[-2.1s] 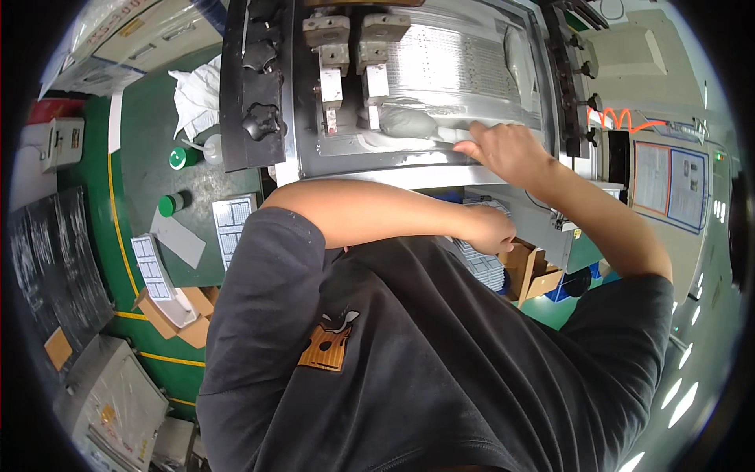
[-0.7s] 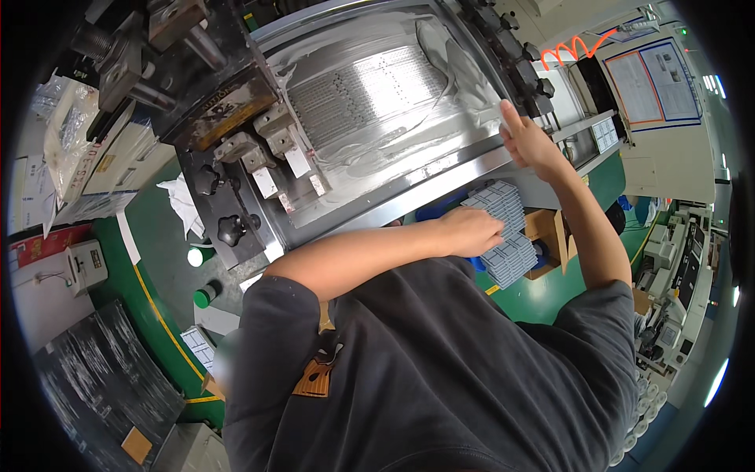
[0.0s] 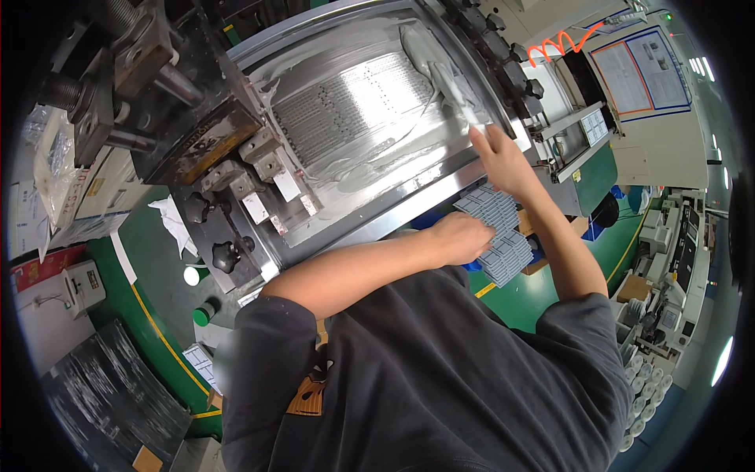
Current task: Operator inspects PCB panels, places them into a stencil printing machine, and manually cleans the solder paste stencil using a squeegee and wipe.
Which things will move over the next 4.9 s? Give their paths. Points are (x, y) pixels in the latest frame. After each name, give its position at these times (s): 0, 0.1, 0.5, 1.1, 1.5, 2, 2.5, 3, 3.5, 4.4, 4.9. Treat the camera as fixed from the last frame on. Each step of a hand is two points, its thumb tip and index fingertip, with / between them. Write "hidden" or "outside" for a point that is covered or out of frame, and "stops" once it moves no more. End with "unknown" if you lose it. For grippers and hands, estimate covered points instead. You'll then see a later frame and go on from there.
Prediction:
long flat metal spatula: (455, 96) (455, 94) (457, 104) (464, 118) (483, 134) (481, 126) (404, 155) (385, 176) (362, 149) (325, 186) (319, 175)
left hand: (487, 246)/(479, 241) (480, 247)/(478, 241) (465, 244)/(465, 241) (459, 238)/(461, 236) (461, 232)/(462, 230) (475, 220)/(473, 212) (310, 220)/(301, 226) (311, 214)/(307, 230) (311, 212)/(305, 229) stops
right hand: (475, 128)/(482, 151) (473, 122)/(480, 144) (469, 136)/(484, 155) (478, 157)/(487, 145) (516, 167)/(529, 175) (522, 140)/(528, 144) (439, 152)/(438, 139) (410, 167)/(423, 163) (378, 143)/(400, 146) (342, 197)/(357, 181) (335, 183)/(346, 162)

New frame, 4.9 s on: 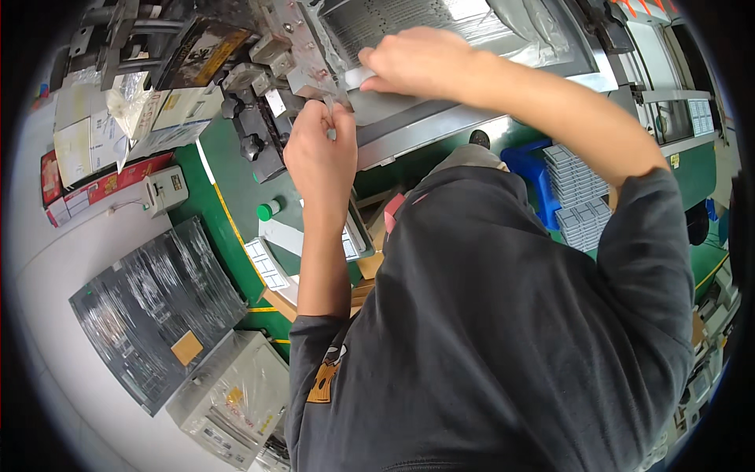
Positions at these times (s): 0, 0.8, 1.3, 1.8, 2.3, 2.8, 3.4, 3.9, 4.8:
long flat metal spatula: (354, 78) (381, 47) (456, 28) (449, 5) outside outside outside outside outside
right hand: (370, 85)/(386, 67) (404, 50)/(424, 30) (500, 20)/outside (491, 1)/outside outside outside outside outside outside

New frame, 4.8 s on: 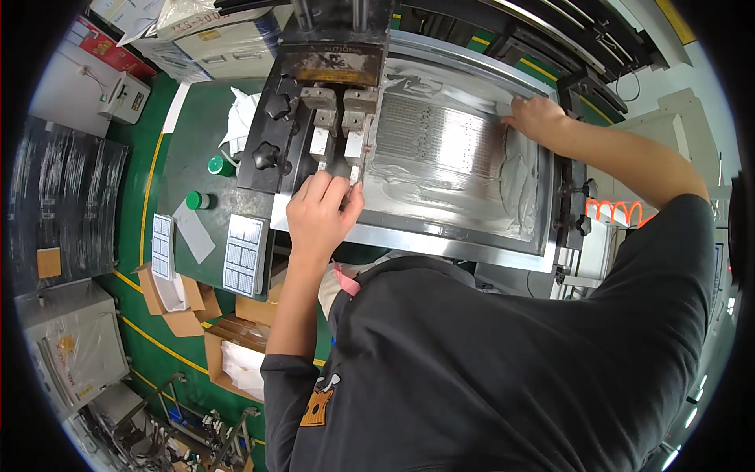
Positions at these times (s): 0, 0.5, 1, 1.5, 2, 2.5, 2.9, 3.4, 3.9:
long flat metal spatula: (490, 109) (545, 105) (441, 214) (208, 232) (210, 247) (210, 244) (204, 247) stops
left hand: (353, 186)/(343, 193) (355, 185)/(344, 194) (364, 309)/(361, 292) (221, 284)/(231, 276) (218, 260)/(224, 261) (215, 264)/(213, 269) (302, 296)/(301, 292) (367, 319)/(369, 311) (365, 321)/(374, 307)
right hand: (504, 123)/(527, 111) (567, 126)/(590, 120) (436, 280)/(387, 285) (207, 282)/(213, 271) (295, 297)/(299, 291) (377, 310)/(384, 312) (388, 315)/(393, 315) (400, 313)/(402, 312) (400, 314)/(402, 312)

